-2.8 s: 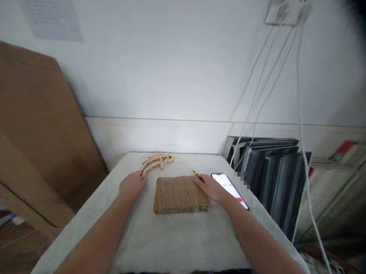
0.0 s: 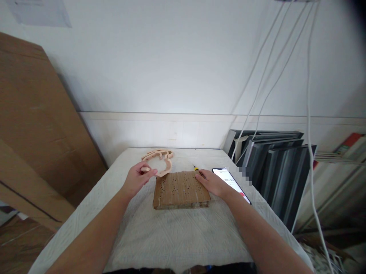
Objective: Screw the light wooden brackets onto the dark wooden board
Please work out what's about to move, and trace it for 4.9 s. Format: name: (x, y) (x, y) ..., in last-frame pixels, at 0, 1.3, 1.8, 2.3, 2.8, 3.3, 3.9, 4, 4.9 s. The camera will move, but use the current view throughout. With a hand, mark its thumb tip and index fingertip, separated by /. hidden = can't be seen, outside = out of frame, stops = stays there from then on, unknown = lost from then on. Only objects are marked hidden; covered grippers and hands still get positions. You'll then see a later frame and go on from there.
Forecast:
light wooden hook bracket: (158, 173) (162, 189) stops
left hand: (157, 170)/(150, 173) (162, 184)/(165, 192) (160, 183)/(162, 188) (156, 190)/(167, 185) (159, 189)/(166, 186) (151, 181)/(159, 184) (141, 187)/(138, 187) (140, 188)/(139, 188) (160, 177)/(164, 177)
right hand: (196, 174)/(196, 178) (196, 175)/(197, 179) (198, 173)/(196, 177) (201, 174)/(198, 176) (201, 174)/(198, 175) (204, 174)/(198, 174) (205, 178)/(200, 175) (205, 178)/(200, 176) (207, 173)/(203, 169)

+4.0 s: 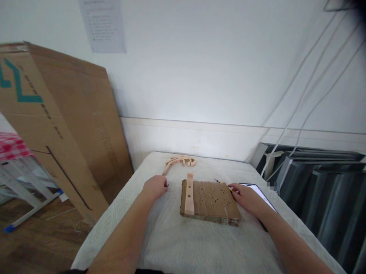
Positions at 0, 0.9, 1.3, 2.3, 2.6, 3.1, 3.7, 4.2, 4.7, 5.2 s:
yellow and black screwdriver: (221, 182) (228, 184) (228, 182) (191, 169) (195, 167) (195, 170) (193, 170) (193, 170) stops
left hand: (166, 189)/(166, 189) (188, 182)/(191, 183) (189, 185)/(191, 184) (190, 186)/(190, 187) stops
right hand: (232, 191)/(226, 187) (236, 185)/(229, 181) (236, 183)/(231, 179) (189, 159)/(185, 161) (196, 160)/(193, 161) (195, 161)/(192, 166) (192, 160)/(188, 162) (192, 159)/(186, 162) (192, 161)/(185, 157) (191, 161)/(187, 157)

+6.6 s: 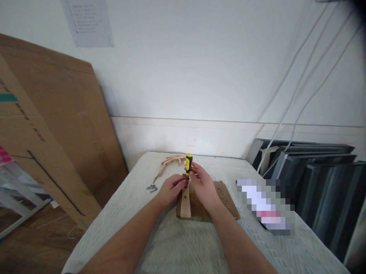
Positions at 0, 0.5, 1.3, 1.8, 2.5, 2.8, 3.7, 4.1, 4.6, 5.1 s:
yellow and black screwdriver: (188, 166) (189, 166) (188, 168) (187, 169) (190, 169) (191, 168) (194, 168) (195, 167) stops
left hand: (186, 181)/(189, 184) (187, 182)/(186, 184) (186, 180)/(188, 181) (185, 181)/(187, 179) (190, 193)/(191, 190) (190, 192)/(191, 188) (187, 190)/(189, 184) stops
right hand: (190, 173)/(188, 163) (188, 172)/(188, 166) (191, 170)/(187, 165) (189, 172)/(185, 166) (188, 176)/(188, 173) (189, 176)/(189, 174) (190, 169)/(190, 173) (195, 168)/(192, 167) stops

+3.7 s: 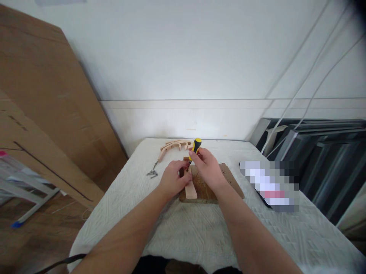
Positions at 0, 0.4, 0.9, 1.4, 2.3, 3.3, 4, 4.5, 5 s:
yellow and black screwdriver: (194, 151) (195, 150) (195, 149) (197, 149) (195, 150) (187, 150) stops
left hand: (188, 174)/(190, 168) (187, 174)/(190, 167) (187, 175)/(190, 167) (188, 175)/(190, 167) (188, 171)/(190, 168) (184, 151)/(187, 143) (187, 153)/(190, 148) (187, 154)/(186, 150) (190, 156)/(185, 153)
right hand: (190, 152)/(191, 157) (196, 151)/(193, 150) (194, 150)/(193, 149) (191, 153)/(194, 150) (191, 156)/(192, 152) (189, 158)/(184, 150) (187, 162)/(183, 161) (187, 160)/(182, 157) (187, 162)/(185, 157)

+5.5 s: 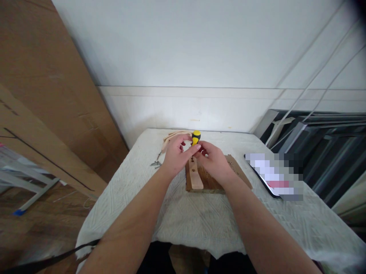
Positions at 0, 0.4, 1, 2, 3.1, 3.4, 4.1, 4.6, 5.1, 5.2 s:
right hand: (194, 151)/(191, 148) (193, 153)/(190, 148) (194, 152)/(191, 153) (194, 154)/(191, 149) (196, 149)/(191, 146) (195, 150)/(190, 148) (196, 152)/(194, 155) (195, 151)/(189, 150) (199, 144)/(194, 132) (200, 144)/(194, 129)

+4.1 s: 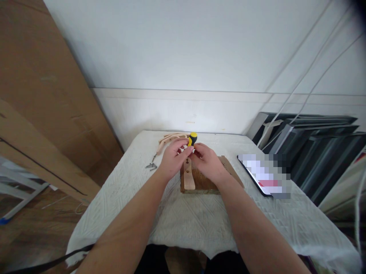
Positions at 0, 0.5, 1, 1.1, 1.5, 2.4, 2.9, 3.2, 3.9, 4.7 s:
yellow and black screwdriver: (192, 142) (191, 142) (190, 144) (191, 144) (190, 145) (194, 144) (193, 145) (195, 147) (196, 145) (196, 148)
left hand: (193, 148)/(194, 144) (189, 144)/(192, 142) (194, 147)/(190, 145) (194, 148)/(194, 145) (179, 161)/(190, 149) (187, 167)/(190, 148) stops
right hand: (190, 153)/(189, 156) (190, 153)/(184, 152) (193, 146)/(188, 134) (194, 146)/(188, 132) (189, 140)/(188, 134) (193, 135)/(188, 139) (191, 133)/(192, 140) (193, 133)/(206, 144) (193, 133)/(197, 139) (194, 138)/(203, 147)

